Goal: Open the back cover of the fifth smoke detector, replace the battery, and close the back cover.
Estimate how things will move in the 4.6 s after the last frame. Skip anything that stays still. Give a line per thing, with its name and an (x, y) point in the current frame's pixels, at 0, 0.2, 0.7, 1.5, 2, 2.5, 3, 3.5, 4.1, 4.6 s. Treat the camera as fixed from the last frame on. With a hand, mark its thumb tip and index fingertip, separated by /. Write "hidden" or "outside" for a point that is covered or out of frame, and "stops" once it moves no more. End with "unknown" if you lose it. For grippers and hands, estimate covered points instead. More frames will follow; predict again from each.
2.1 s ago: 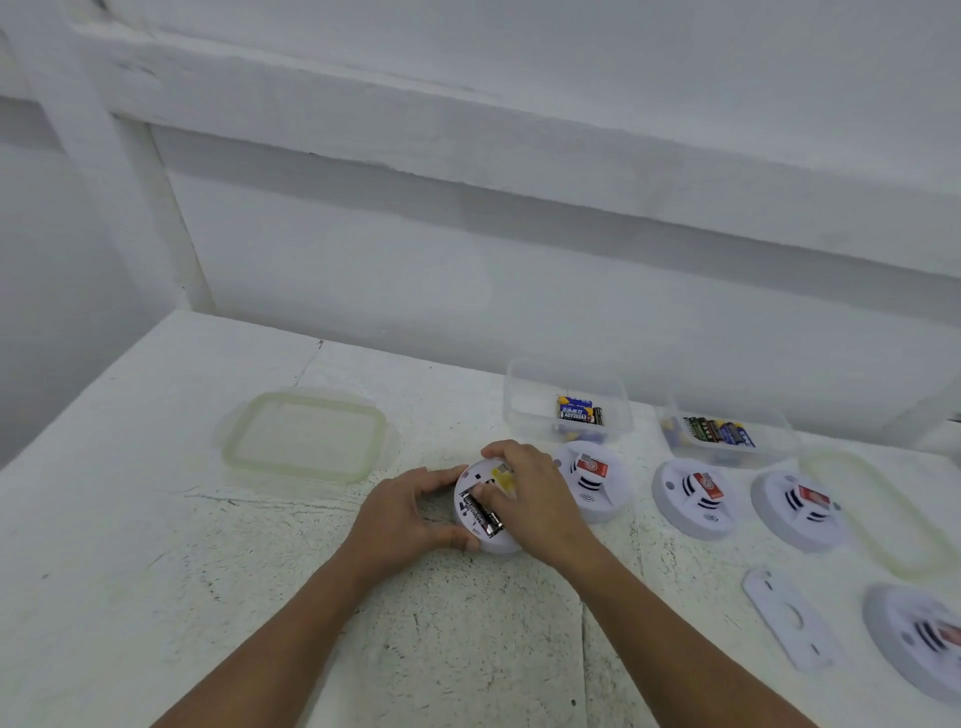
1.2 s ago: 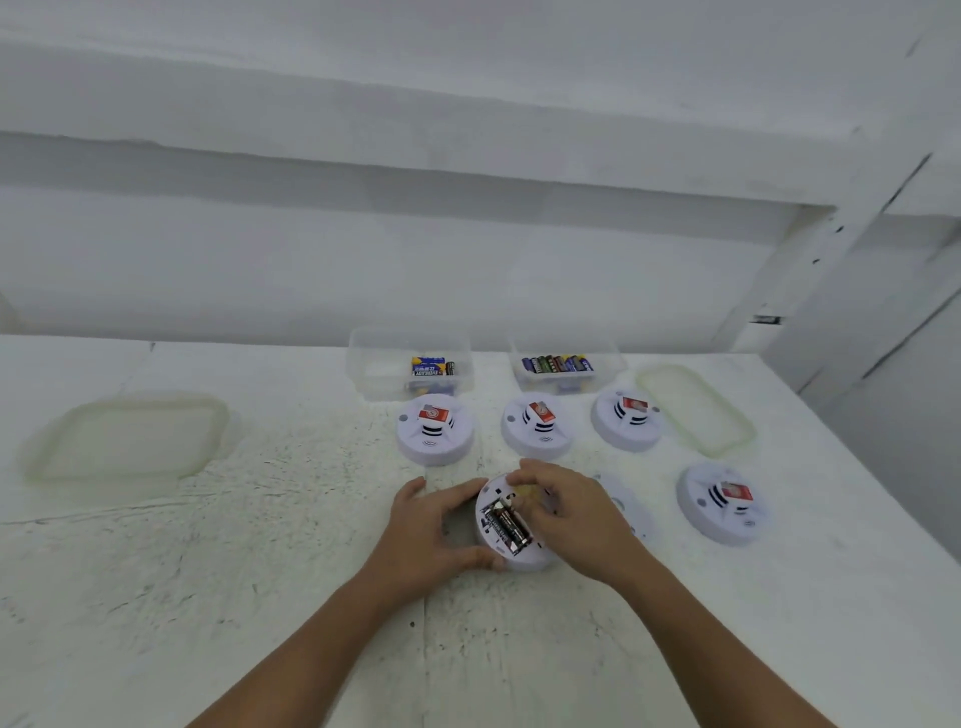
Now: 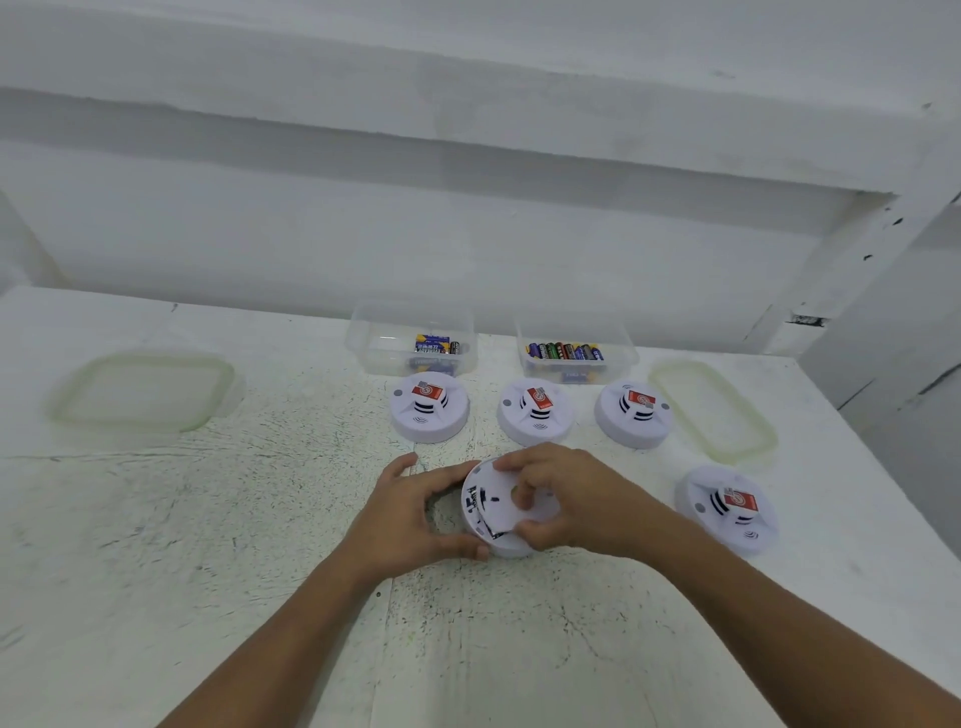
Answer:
round white smoke detector: (505, 507) (505, 507) (503, 506) (504, 505) (503, 506) (503, 508) (506, 506) (500, 475) (481, 474) (483, 476)
left hand: (498, 559)/(493, 465) (496, 557)/(492, 465) (493, 555)/(487, 457) (491, 552)/(491, 461) (496, 552)/(493, 462) (495, 559)/(488, 463) (498, 549)/(486, 460) (463, 478)/(474, 458) (447, 483)/(441, 477) (445, 486)/(444, 478)
right hand: (518, 521)/(521, 504) (516, 526)/(525, 510) (519, 518)/(519, 510) (512, 522)/(480, 476) (508, 523)/(480, 477) (503, 520)/(482, 468) (529, 544)/(505, 470) (526, 468)/(510, 443) (511, 470)/(490, 457) (513, 474)/(493, 459)

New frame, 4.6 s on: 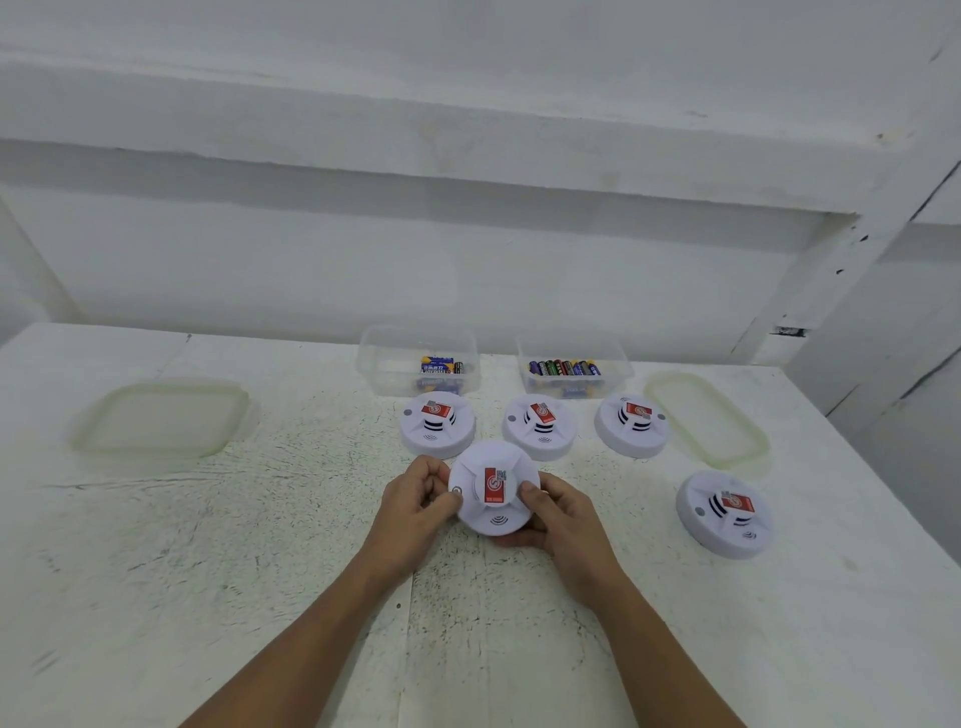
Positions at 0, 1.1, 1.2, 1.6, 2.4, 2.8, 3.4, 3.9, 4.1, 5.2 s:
round white smoke detector: (494, 488) (495, 489) (495, 489) (494, 490) (495, 489) (495, 491) (495, 490) (491, 492) (491, 494) (333, 421)
left hand: (460, 498)/(457, 491) (460, 496)/(457, 491) (459, 496)/(457, 492) (462, 496)/(456, 493) (461, 495)/(456, 490) (459, 497)/(456, 493) (459, 495)/(455, 491) (453, 495)/(452, 490) (450, 494)/(450, 487) (283, 412)/(290, 392)
right hand: (523, 484)/(503, 471) (524, 484)/(506, 473) (524, 485)/(506, 473) (523, 485)/(505, 474) (524, 486)/(506, 474) (524, 485)/(505, 476) (523, 487)/(504, 476) (518, 490)/(499, 482) (514, 491)/(499, 483) (333, 419)/(351, 414)

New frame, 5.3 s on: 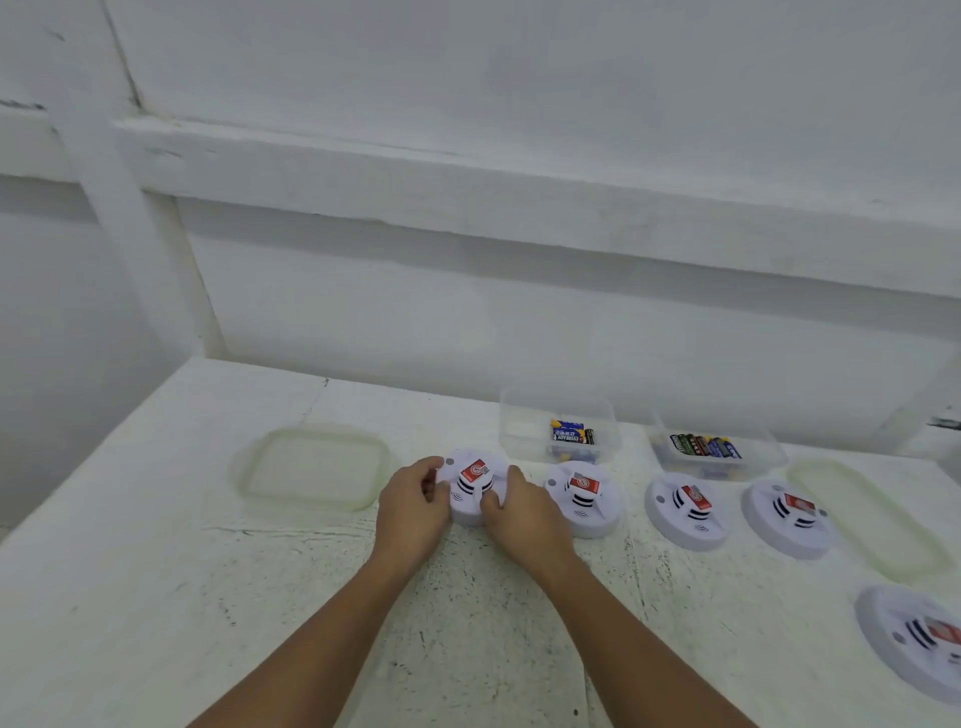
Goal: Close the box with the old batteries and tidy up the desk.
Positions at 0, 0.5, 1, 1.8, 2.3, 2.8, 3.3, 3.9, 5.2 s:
clear green-rimmed lid: (314, 468) (314, 468) (318, 470) (305, 466) (317, 427) (536, 399) (558, 410) (557, 418) (552, 419)
left hand: (440, 479)/(440, 454) (393, 467)/(401, 459) (271, 478)/(235, 454) (276, 495)/(213, 482) (283, 427)/(265, 427) (499, 394)/(468, 386) (526, 402)/(490, 392) (526, 409)/(491, 402) (521, 412)/(506, 409)
right hand: (492, 487)/(502, 489) (474, 490)/(481, 451) (373, 494)/(383, 483) (342, 459)/(355, 458) (369, 421)/(386, 403) (593, 398)/(603, 392) (603, 416)/(623, 418) (606, 421)/(621, 420) (598, 417)/(617, 416)

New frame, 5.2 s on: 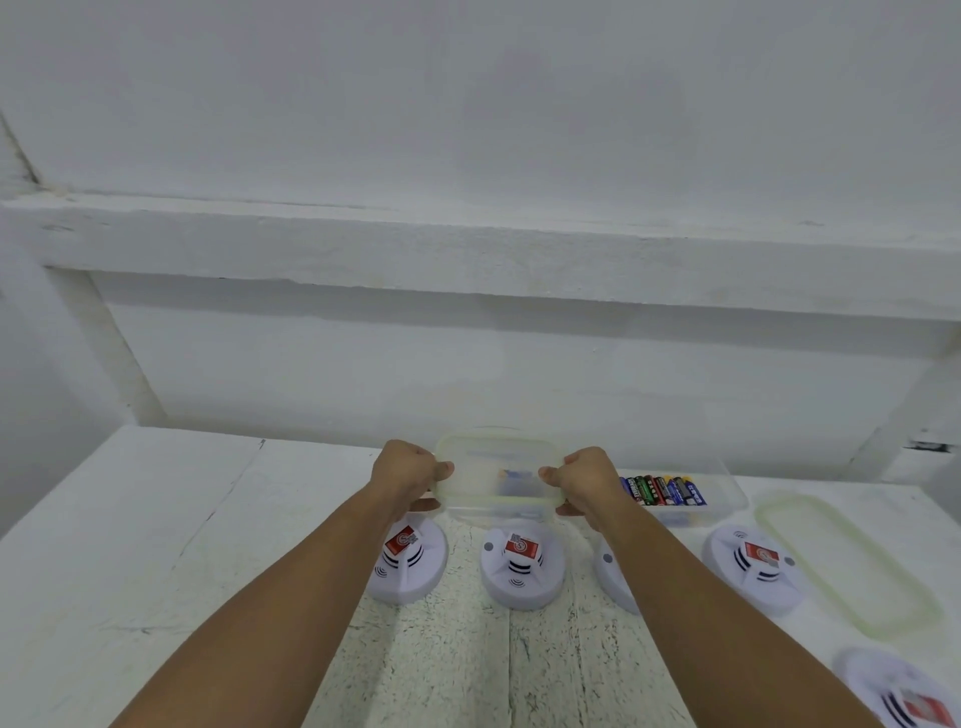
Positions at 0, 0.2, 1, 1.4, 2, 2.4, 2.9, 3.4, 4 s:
clear green-rimmed lid: (499, 470) (498, 471) (499, 469) (502, 472) (501, 473) (502, 467) (478, 469) stops
clear green-rimmed lid: (848, 563) (848, 563) (848, 563) (848, 563) (848, 563) (848, 563) (848, 563) (848, 563) (879, 572)
left hand: (454, 470)/(439, 468) (453, 471)/(440, 467) (475, 513)/(468, 445) (473, 503)/(468, 443) (472, 512)/(463, 447) (489, 494)/(467, 455) (591, 477)/(571, 456) (880, 556)/(856, 516) (881, 549)/(820, 504)
right hand: (539, 469)/(564, 464) (544, 469)/(564, 473) (532, 449)/(531, 433) (535, 456)/(525, 438) (534, 453)/(524, 452) (542, 448)/(544, 428) (757, 498)/(745, 499) (914, 577)/(933, 565) outside

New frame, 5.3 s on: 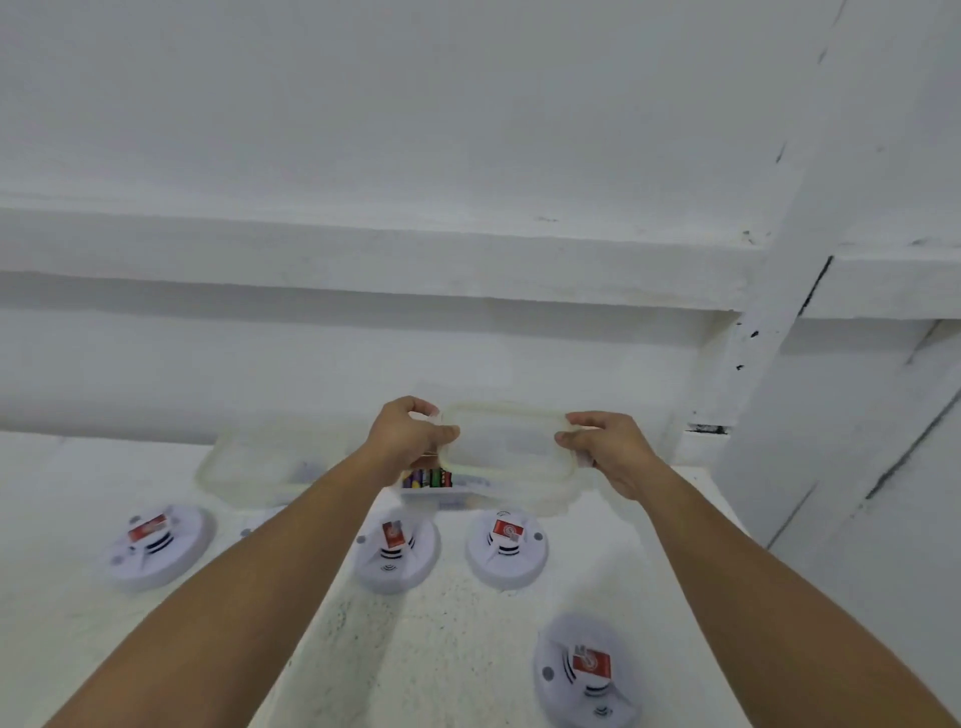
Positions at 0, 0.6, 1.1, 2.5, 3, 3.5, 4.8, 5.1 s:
clear green-rimmed lid: (508, 447) (451, 454) (448, 456) (446, 459) (452, 457) (449, 462) stops
left hand: (458, 430)/(439, 417) (402, 446)/(382, 433) (395, 448)/(377, 437) (408, 457)/(378, 460) (435, 499)/(425, 450) (433, 492)/(423, 457) (426, 469)/(420, 431) (398, 496)/(400, 465)
right hand: (556, 440)/(562, 423) (477, 444)/(504, 427) (473, 445)/(497, 430) (484, 451)/(518, 462) (482, 453)/(483, 427) (466, 429)/(474, 426) (486, 417)/(496, 414) (513, 516)/(522, 520)

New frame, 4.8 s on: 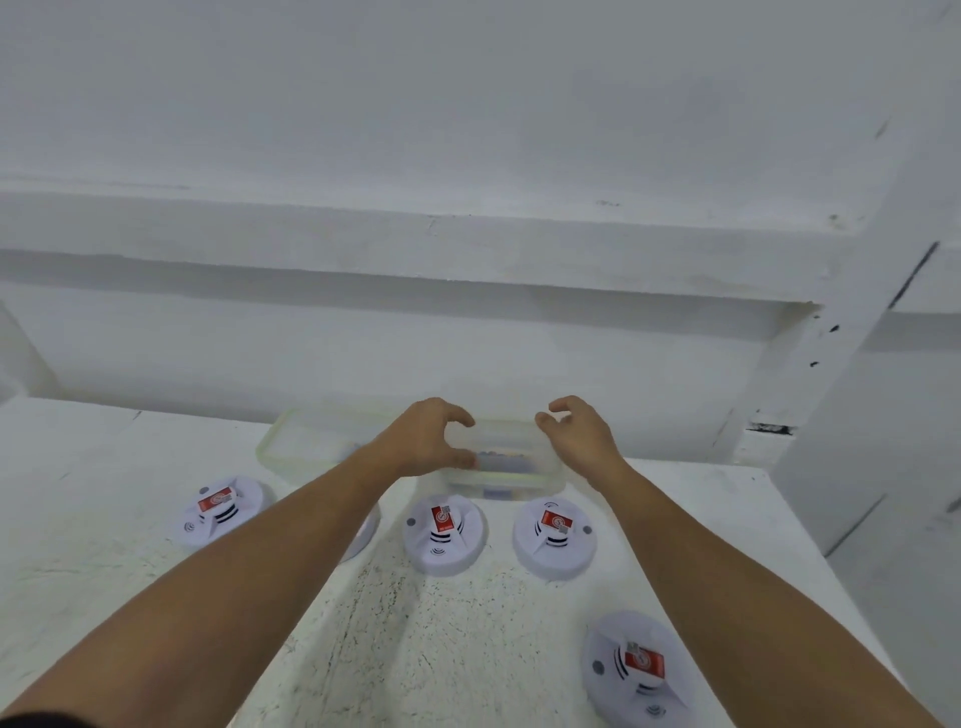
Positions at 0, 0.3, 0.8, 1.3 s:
round white smoke detector: (638, 669) (638, 669) (559, 672) (353, 642)
left hand: (480, 458)/(472, 419) (453, 483)/(455, 452) (333, 677)/(347, 637) (246, 698)/(276, 638)
right hand: (540, 407)/(549, 405) (569, 511)/(577, 514) (495, 685)/(543, 612) (278, 671)/(338, 586)

